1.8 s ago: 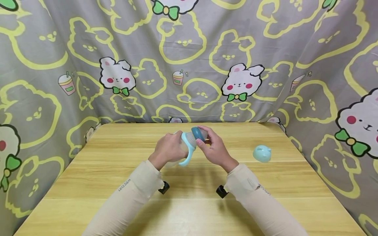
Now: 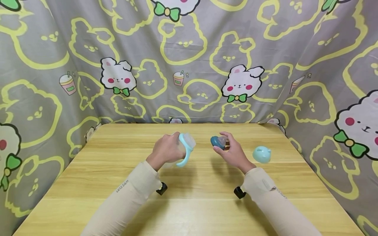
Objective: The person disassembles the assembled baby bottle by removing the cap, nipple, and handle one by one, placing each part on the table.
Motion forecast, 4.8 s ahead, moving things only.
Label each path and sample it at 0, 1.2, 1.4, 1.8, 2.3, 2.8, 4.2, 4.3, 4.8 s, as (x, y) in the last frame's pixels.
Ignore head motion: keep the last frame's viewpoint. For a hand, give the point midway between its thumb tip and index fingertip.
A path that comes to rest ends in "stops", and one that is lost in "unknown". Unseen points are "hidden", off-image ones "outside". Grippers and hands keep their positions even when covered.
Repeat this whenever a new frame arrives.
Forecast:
nipple with dark blue ring: (219, 142) (234, 153) (237, 154) (239, 155) stops
right hand: (217, 140) (233, 154) (235, 155) (238, 156) (239, 157) (238, 156) (198, 155) (195, 156) (191, 158)

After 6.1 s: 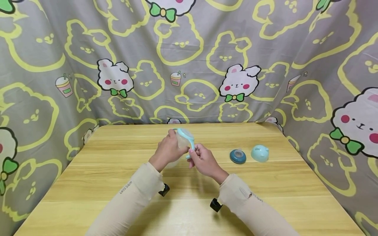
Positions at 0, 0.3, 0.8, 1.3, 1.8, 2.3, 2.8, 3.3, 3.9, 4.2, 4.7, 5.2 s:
translucent baby bottle body: (181, 144) (179, 145) (179, 145) (177, 145) (173, 143) stops
light blue bottle handle: (187, 135) (191, 126) (191, 127) (196, 127) (201, 131) (202, 136) (202, 140) (202, 143) (201, 146) stops
left hand: (182, 141) (181, 143) (181, 143) (179, 143) (175, 141) stops
right hand: (189, 152) (194, 147) (195, 148) (199, 147) (205, 149) (208, 152) (210, 154) (211, 156) (211, 159) stops

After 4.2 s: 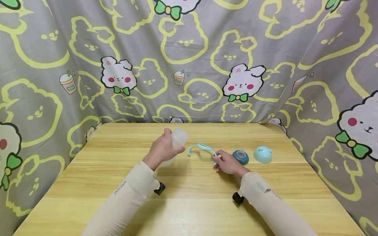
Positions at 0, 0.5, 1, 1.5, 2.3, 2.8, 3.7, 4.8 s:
left hand: (178, 142) (177, 141) (176, 139) (176, 139) (172, 138) (171, 141) (169, 141) unknown
right hand: (214, 159) (215, 159) (216, 159) (216, 159) (223, 158) (229, 156) (244, 150) unknown

